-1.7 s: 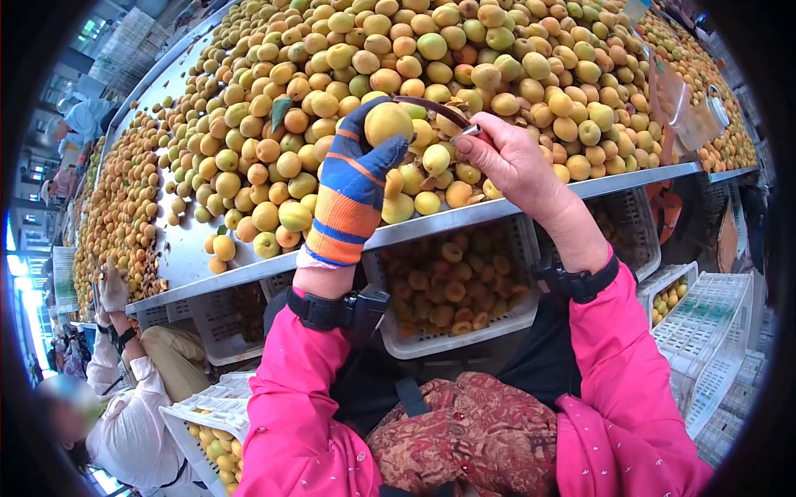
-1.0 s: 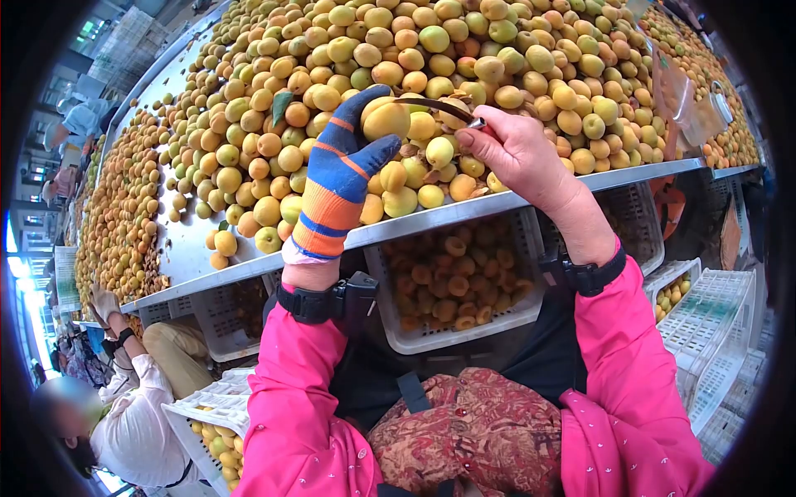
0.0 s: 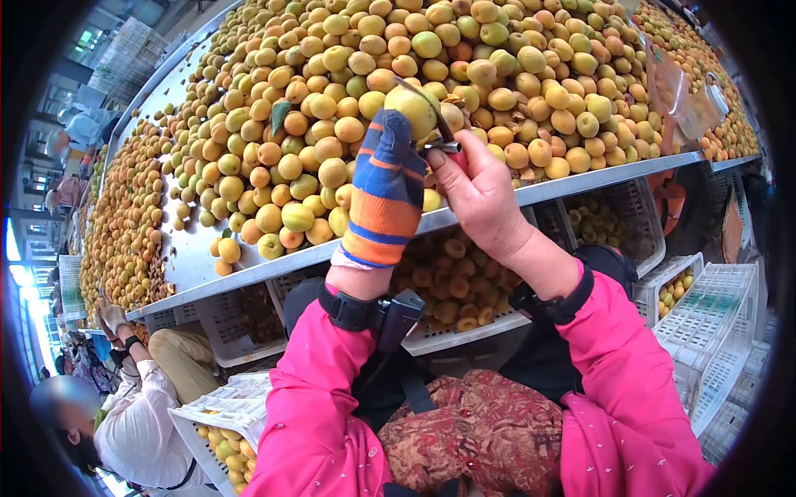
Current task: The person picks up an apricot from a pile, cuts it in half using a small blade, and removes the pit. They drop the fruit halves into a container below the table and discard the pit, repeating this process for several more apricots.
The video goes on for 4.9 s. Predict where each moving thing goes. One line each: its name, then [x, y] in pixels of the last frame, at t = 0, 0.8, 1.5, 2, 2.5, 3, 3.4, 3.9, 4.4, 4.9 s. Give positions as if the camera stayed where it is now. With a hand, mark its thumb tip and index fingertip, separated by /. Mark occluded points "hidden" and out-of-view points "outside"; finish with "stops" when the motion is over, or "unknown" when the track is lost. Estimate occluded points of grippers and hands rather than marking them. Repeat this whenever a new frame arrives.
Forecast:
curved knife with red handle: [450, 145] [450, 152] [456, 162] [437, 159] [438, 159] [553, 133] [479, 108] [476, 119] [476, 111] [475, 110]
yellow apricot: [409, 112] [375, 134] [356, 145] [363, 140] [406, 126] [390, 120] [451, 126] [446, 123] [447, 118] [448, 114]
left hand: [380, 117]/[415, 106] [326, 110]/[375, 109] [319, 107]/[360, 109] [299, 113]/[360, 105] [376, 118]/[422, 110] [362, 110]/[417, 100] [442, 117]/[441, 104] [416, 96]/[432, 112] [454, 106]/[449, 121] [438, 104]/[439, 119]
right hand: [429, 160]/[431, 150] [423, 168]/[432, 153] [432, 174]/[443, 165] [415, 176]/[433, 170] [418, 168]/[434, 162] [491, 134]/[480, 136] [449, 121]/[470, 111] [442, 126]/[456, 119] [469, 105]/[447, 128] [457, 109]/[450, 132]

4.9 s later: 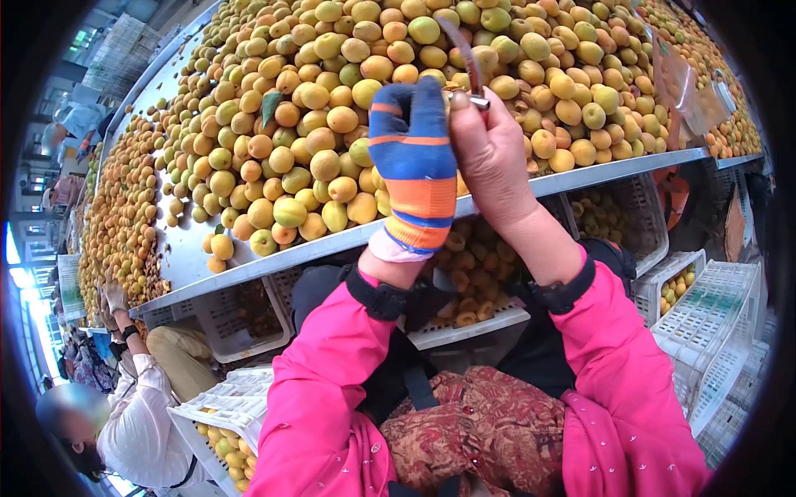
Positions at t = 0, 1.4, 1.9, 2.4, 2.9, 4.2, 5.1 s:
curved knife with red handle: [476, 98] [509, 87] [492, 103] [608, 67] [569, 48] [507, 62] [418, 131]
yellow apricot: [446, 102] [482, 117] [460, 144] [461, 141] [473, 154] [470, 170] hidden
left hand: [435, 92]/[436, 108] [406, 128]/[388, 119] [395, 178]/[439, 163] [435, 110]/[467, 108] [469, 129]/[479, 124] [479, 188]/[475, 149] [393, 123]/[416, 117]
right hand: [457, 97]/[448, 122] [491, 113]/[471, 106] [474, 125]/[452, 122] [595, 42]/[572, 73] [550, 25]/[538, 62] [482, 54]/[488, 105] [419, 145]/[435, 134]

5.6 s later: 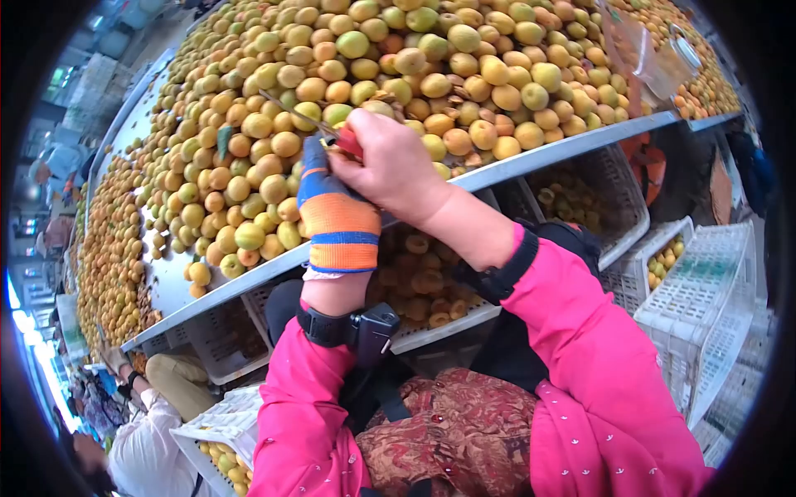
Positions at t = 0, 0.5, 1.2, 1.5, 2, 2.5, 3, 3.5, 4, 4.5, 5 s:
curved knife with red handle: [338, 139] [350, 162] [421, 72] [404, 84] [394, 98] [384, 114] [374, 129] [363, 140] [349, 152] [340, 150] [346, 153]
yellow apricot: [199, 273] [199, 273] [199, 273] [198, 272] [197, 269] [196, 207] [280, 132] [265, 151] [278, 139] [294, 141] [284, 144]
left hand: [313, 138]/[336, 132] [367, 165]/[367, 154] [391, 251]/[379, 242] [202, 252]/[195, 252] [205, 269]/[185, 262] [192, 216]/[205, 202] [297, 149]/[281, 105] [290, 167]/[266, 121] [277, 145]/[292, 121] [273, 144]/[306, 123] [269, 143]/[294, 119]
right hand: [334, 152]/[355, 140] [353, 186]/[367, 165] [393, 97]/[418, 58] [382, 107]/[398, 81] [379, 119]/[396, 109] [362, 109]/[373, 125] [360, 141]/[387, 154] [345, 158]/[370, 158] [331, 171]/[347, 157] [333, 168]/[343, 159] [340, 173]/[347, 172]

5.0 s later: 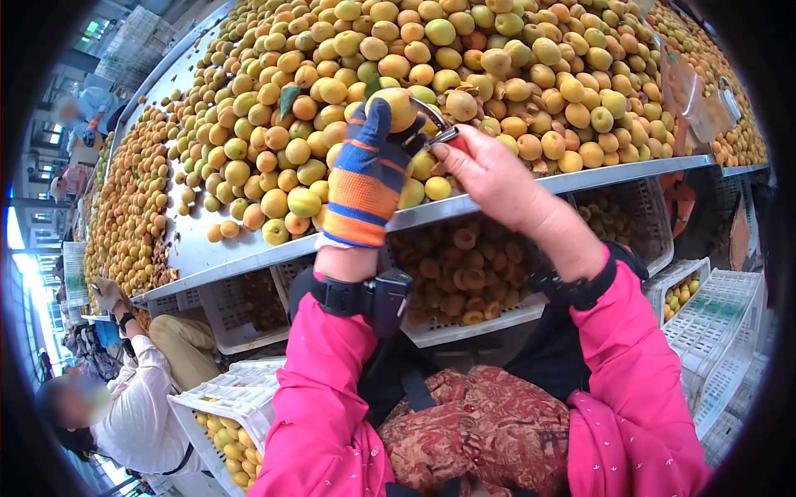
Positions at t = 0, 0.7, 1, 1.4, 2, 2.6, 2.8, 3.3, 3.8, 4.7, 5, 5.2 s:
curved knife with red handle: [446, 134] [482, 133] [470, 135] [446, 141] [449, 135] [512, 100] [470, 104] [515, 75] [475, 97] [460, 102] [464, 100] [471, 97]
yellow apricot: [393, 109] [422, 120] [415, 112] [404, 114] [418, 122] [386, 112] [426, 112] [434, 111] [444, 117] [442, 122] [451, 125] [454, 122]
left hand: [374, 105]/[396, 89] [417, 116]/[415, 102] [398, 105]/[406, 96] [386, 110]/[403, 100] [398, 110]/[423, 105] [353, 104]/[402, 94] [376, 105]/[421, 102] [404, 104]/[417, 94] [394, 96]/[426, 91] [393, 101]/[420, 103] [424, 99]/[435, 99] [420, 96]/[434, 95]
right hand: [440, 153]/[441, 153] [478, 152]/[482, 163] [465, 154]/[475, 153] [435, 154]/[449, 149] [442, 151]/[442, 146] [467, 127]/[464, 128] [439, 132]/[447, 118] [494, 80]/[498, 76] [454, 108]/[463, 98] [437, 113]/[453, 122] [435, 113]/[463, 122] [442, 109]/[470, 117]

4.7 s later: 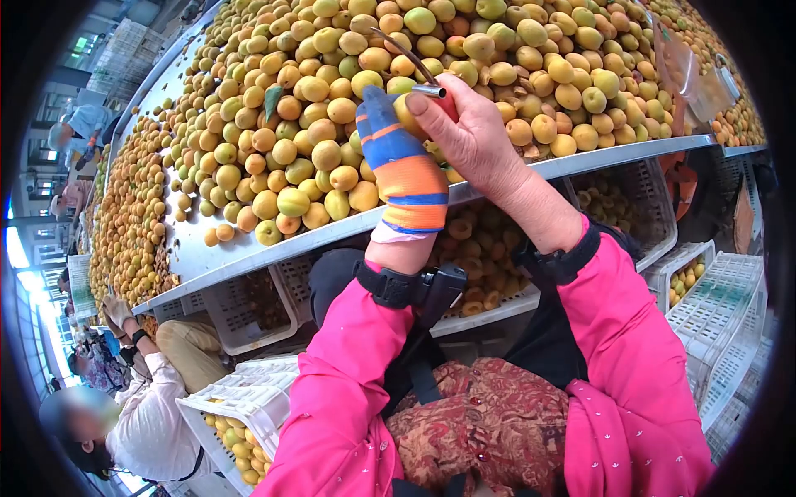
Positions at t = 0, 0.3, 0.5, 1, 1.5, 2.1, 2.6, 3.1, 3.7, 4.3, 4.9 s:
curved knife with red handle: [435, 91] [439, 88] [445, 84] [448, 83] [462, 65] [493, 64] [464, 99] [496, 52] [559, 42] [555, 49] [520, 39]
yellow apricot: [413, 113] [419, 115] [422, 113] [431, 106] [439, 100] [446, 107] [437, 126] [420, 131] [442, 142] [476, 150] [475, 155]
left hand: [369, 95]/[397, 95] [397, 91]/[411, 90] [394, 88]/[410, 85] [414, 81]/[421, 91] [374, 89]/[392, 93] [467, 126]/[444, 74] [451, 125]/[442, 118] [402, 107]/[424, 107] [417, 105]/[458, 111] [471, 137]/[478, 130] [489, 166]/[480, 123]
right hand: [410, 104]/[431, 112] [407, 104]/[442, 111] [413, 100]/[448, 105] [434, 85]/[423, 109] [454, 69]/[439, 99] [457, 76]/[452, 71] [449, 112]/[448, 97] [462, 61]/[468, 67] [532, 29]/[523, 54] [528, 32]/[519, 54] [507, 27]/[506, 61]

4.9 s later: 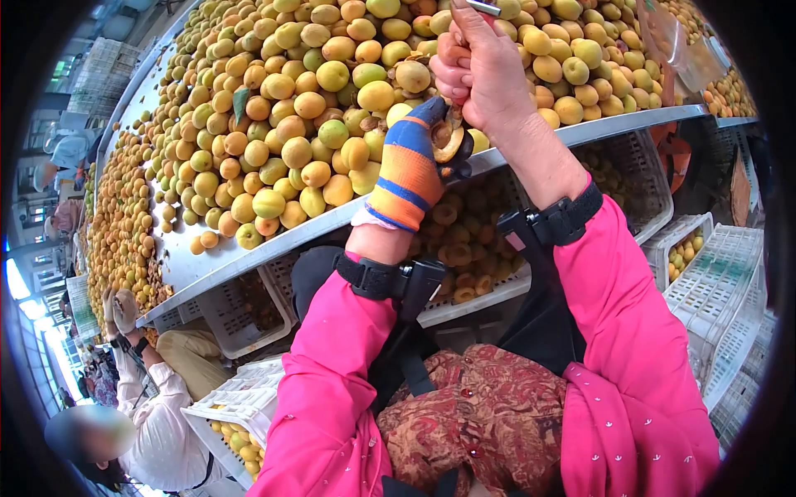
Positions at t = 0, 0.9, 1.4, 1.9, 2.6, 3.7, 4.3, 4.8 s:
curved knife with red handle: [481, 9] [460, 7] [419, 67] [486, 16] [459, 20] [397, 90] [394, 94] [390, 92]
yellow apricot: [446, 138] [444, 145] [401, 102] [477, 229] hidden hidden hidden hidden
yellow apricot: [332, 76] [332, 76] [332, 76] [332, 76] [332, 79] [353, 68] [354, 71] [353, 75]
left hand: [463, 149]/[450, 103] [454, 148]/[458, 117] [371, 72]/[412, 74] [483, 223]/[477, 190] [344, 96]/[321, 59] [318, 68]/[380, 48] [317, 70]/[382, 54] [331, 71]/[359, 63]
right hand: outside/[468, 33] outside/[461, 44] [399, 73]/[415, 65] [451, 37]/[475, 11] [435, 30]/[447, 33] [382, 95]/[382, 119] [375, 100]/[378, 119] [373, 103]/[384, 125]

